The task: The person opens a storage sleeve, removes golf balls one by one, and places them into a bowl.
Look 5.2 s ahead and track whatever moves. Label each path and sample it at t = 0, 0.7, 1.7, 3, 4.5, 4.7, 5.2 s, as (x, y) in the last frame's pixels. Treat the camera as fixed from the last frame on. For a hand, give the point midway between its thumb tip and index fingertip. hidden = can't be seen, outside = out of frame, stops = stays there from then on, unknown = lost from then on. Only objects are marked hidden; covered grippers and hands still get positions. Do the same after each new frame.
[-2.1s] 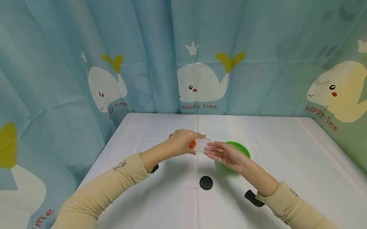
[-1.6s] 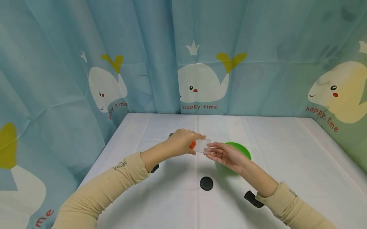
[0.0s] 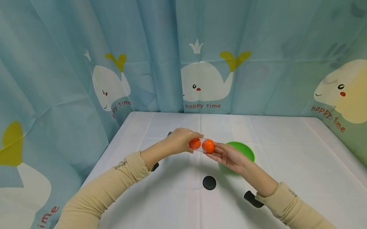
clear plastic storage sleeve: (190, 142) (189, 142) (186, 146) (179, 150) (178, 151) stops
orange golf ball: (208, 146) (212, 143) (220, 142) (237, 143) (244, 153) (243, 153) (243, 156)
left hand: (199, 146) (198, 145) (195, 148) (188, 152) (186, 152) stops
right hand: (211, 145) (215, 141) (223, 141) (239, 141) (243, 155) (243, 156) (242, 158)

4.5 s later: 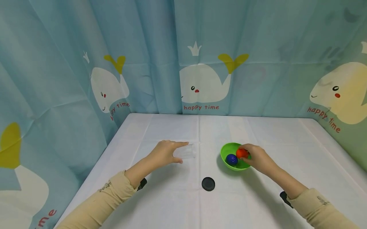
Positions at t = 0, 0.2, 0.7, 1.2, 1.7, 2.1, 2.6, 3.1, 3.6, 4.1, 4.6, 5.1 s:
clear plastic storage sleeve: (177, 152) (176, 152) (176, 153) (175, 153) (176, 153) (176, 152) (177, 150) (181, 148) (185, 146) (189, 144) (192, 143) (192, 143)
left hand: (185, 154) (185, 154) (185, 154) (185, 155) (185, 155) (185, 154) (187, 151) (191, 150) (196, 148) (200, 147) (203, 146) (203, 146)
right hand: (241, 155) (241, 156) (241, 159) (240, 161) (239, 161) (238, 158) (238, 155) (233, 151) (229, 147) (222, 142) (220, 142) (216, 143)

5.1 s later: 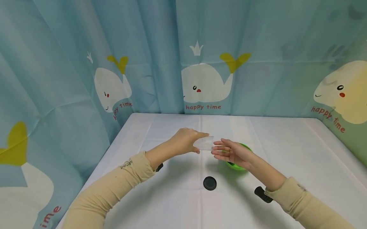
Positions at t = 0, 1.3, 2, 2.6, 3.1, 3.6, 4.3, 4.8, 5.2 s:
clear plastic storage sleeve: (194, 142) (195, 140) (197, 137) (196, 137) (195, 135) (191, 133) (187, 134) (186, 135) (187, 137)
orange golf ball: hidden hidden (215, 145) (215, 145) (216, 145) (217, 146) (222, 145) (223, 144) (225, 143)
left hand: (205, 145) (205, 146) (204, 142) (204, 141) (203, 140) (199, 138) (197, 136) stops
right hand: (217, 142) (214, 142) (215, 140) (216, 139) (217, 140) (218, 140) (221, 140) (222, 139) (225, 137)

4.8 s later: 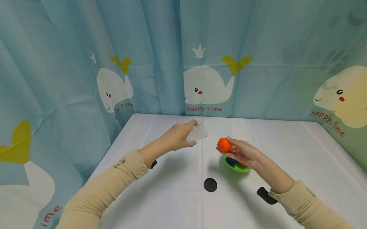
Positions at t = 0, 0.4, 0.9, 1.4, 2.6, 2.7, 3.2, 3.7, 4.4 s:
clear plastic storage sleeve: (188, 136) (189, 138) (188, 141) (185, 144) (178, 155) (178, 157) stops
orange golf ball: (224, 145) (227, 144) (231, 143) (230, 144) (236, 144) (237, 144) (239, 147) (239, 148) (238, 151)
left hand: (197, 135) (197, 136) (194, 138) (189, 142) (181, 152) (180, 154) (183, 156) stops
right hand: (223, 140) (227, 139) (231, 138) (230, 141) (235, 143) (236, 143) (238, 147) (237, 148) (236, 152)

